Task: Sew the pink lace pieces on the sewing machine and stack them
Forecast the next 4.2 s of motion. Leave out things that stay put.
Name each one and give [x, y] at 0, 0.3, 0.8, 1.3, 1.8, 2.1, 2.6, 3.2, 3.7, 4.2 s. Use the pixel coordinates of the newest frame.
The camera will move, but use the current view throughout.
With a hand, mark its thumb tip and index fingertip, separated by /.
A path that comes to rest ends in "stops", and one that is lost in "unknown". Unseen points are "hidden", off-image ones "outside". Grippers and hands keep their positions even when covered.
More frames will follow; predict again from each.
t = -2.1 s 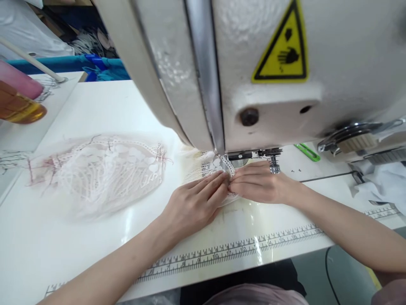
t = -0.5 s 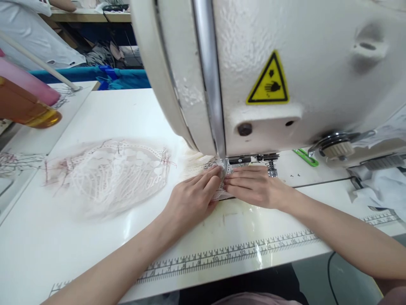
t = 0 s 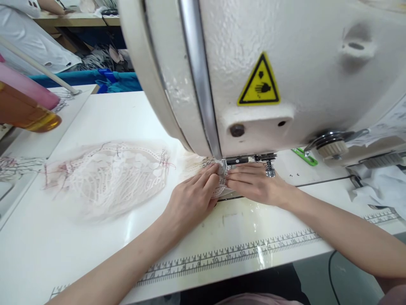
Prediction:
left hand: [209, 186]/[219, 182] [216, 187]/[224, 172] [220, 188]/[229, 173] [221, 185]/[230, 173] [204, 186]/[223, 177] [215, 189]/[227, 174] [209, 187]/[226, 173] [219, 186]/[227, 169] [224, 187]/[230, 169] [223, 189]/[233, 174]
right hand: [235, 182]/[226, 187] [238, 179]/[229, 182] [243, 172]/[238, 177] [242, 171]/[236, 175] [236, 178]/[225, 182] [232, 181]/[225, 186] [233, 183]/[225, 188] [242, 174]/[235, 180] [244, 171]/[239, 175] unknown

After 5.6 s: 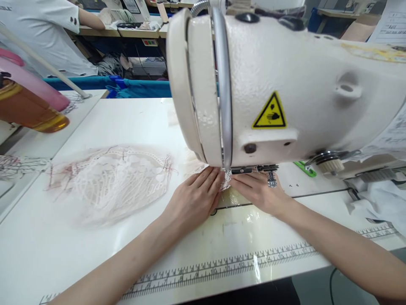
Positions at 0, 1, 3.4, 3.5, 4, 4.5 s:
pale pink lace piece: [208, 169] [205, 164] [210, 159] stops
pale pink lace piece: [115, 182] [115, 182] [115, 182] [115, 182] [158, 194] [225, 227]
left hand: [221, 190]/[225, 176] [225, 190]/[230, 176] [193, 157]/[197, 142] [168, 174]/[161, 155] [189, 216]/[197, 211] [223, 240]/[232, 218]
right hand: [245, 180]/[233, 183] [242, 176]/[233, 177] [246, 178]/[239, 177] [246, 178]/[238, 178] [240, 178]/[240, 175] [250, 181]/[229, 181]

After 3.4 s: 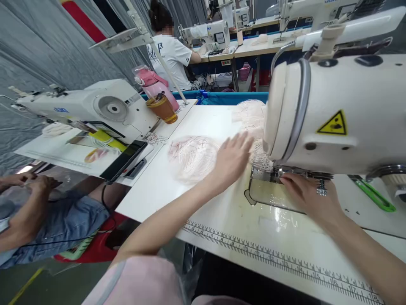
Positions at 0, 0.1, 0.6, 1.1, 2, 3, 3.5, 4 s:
pale pink lace piece: [193, 157] [193, 157] [216, 173] [260, 218] [253, 200] [252, 195] [253, 187] [262, 184]
left hand: [247, 151]/[252, 140] [227, 160]/[226, 145] [237, 194]/[242, 193] [259, 223]/[270, 209] [266, 183]/[277, 177] [264, 181]/[278, 175] [244, 207]/[254, 203] [263, 178]/[267, 185]
right hand: [291, 181]/[283, 179] [291, 181]/[282, 180] [284, 179]/[284, 177] [294, 184]/[273, 178] [287, 185]/[275, 183] [289, 185]/[276, 179] [295, 187]/[281, 184] [286, 187]/[275, 182]

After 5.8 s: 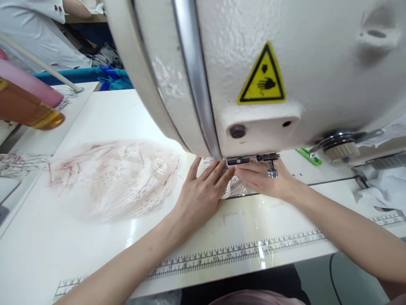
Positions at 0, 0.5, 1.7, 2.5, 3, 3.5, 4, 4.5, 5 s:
pale pink lace piece: [219, 178] [216, 178] [213, 172] [216, 170] [214, 169] [211, 167] [210, 171] stops
left hand: [221, 185]/[234, 168] [222, 189]/[234, 174] [220, 187]/[225, 169] [225, 187]/[230, 168] [221, 183]/[233, 173] [217, 182]/[224, 176] [217, 185]/[221, 184] [221, 190]/[219, 193] [222, 193]/[230, 171]

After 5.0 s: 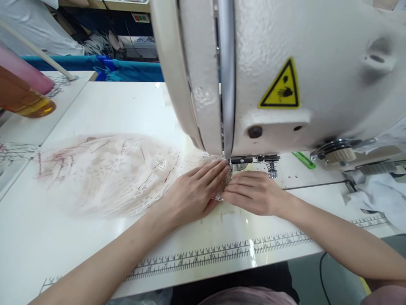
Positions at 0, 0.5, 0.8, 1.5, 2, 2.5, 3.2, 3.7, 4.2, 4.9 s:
pale pink lace piece: [209, 171] [209, 173] [209, 172] [212, 171] [212, 170] [210, 167] [205, 162] [206, 161] [206, 157] [204, 155]
left hand: [222, 192]/[230, 171] [219, 190]/[230, 171] [216, 189]/[229, 170] [223, 186]/[231, 169] [225, 188]/[232, 168] [226, 189]/[233, 175] [221, 180]/[223, 175] [221, 181]/[226, 167] [221, 182]/[228, 167] [221, 178]/[227, 164]
right hand: [229, 194]/[226, 196] [223, 195]/[225, 199] [223, 195]/[224, 197] [237, 183]/[232, 188] [247, 173]/[239, 181] [244, 173]/[237, 178] [235, 179]/[225, 183] [240, 174]/[231, 177] unknown

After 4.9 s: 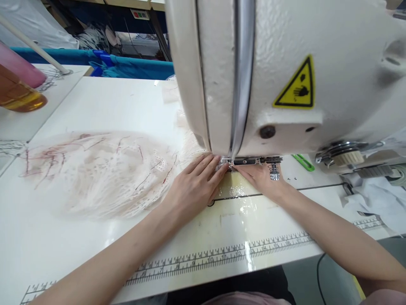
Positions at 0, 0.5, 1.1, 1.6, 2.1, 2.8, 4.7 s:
pale pink lace piece: [105, 174] [105, 174] [105, 174] [105, 174] [105, 174] [119, 173] [235, 227]
left hand: [220, 179]/[227, 165] [220, 179]/[227, 165] [220, 179]/[227, 167] [221, 177]/[226, 163] [221, 177]/[225, 161] [157, 190]/[154, 192] [229, 245]/[235, 232]
right hand: [236, 169]/[236, 164] [236, 176]/[231, 168] [235, 179]/[228, 169] [234, 178]/[228, 164] [241, 174]/[235, 163] [244, 173]/[236, 162] [246, 167]/[234, 161]

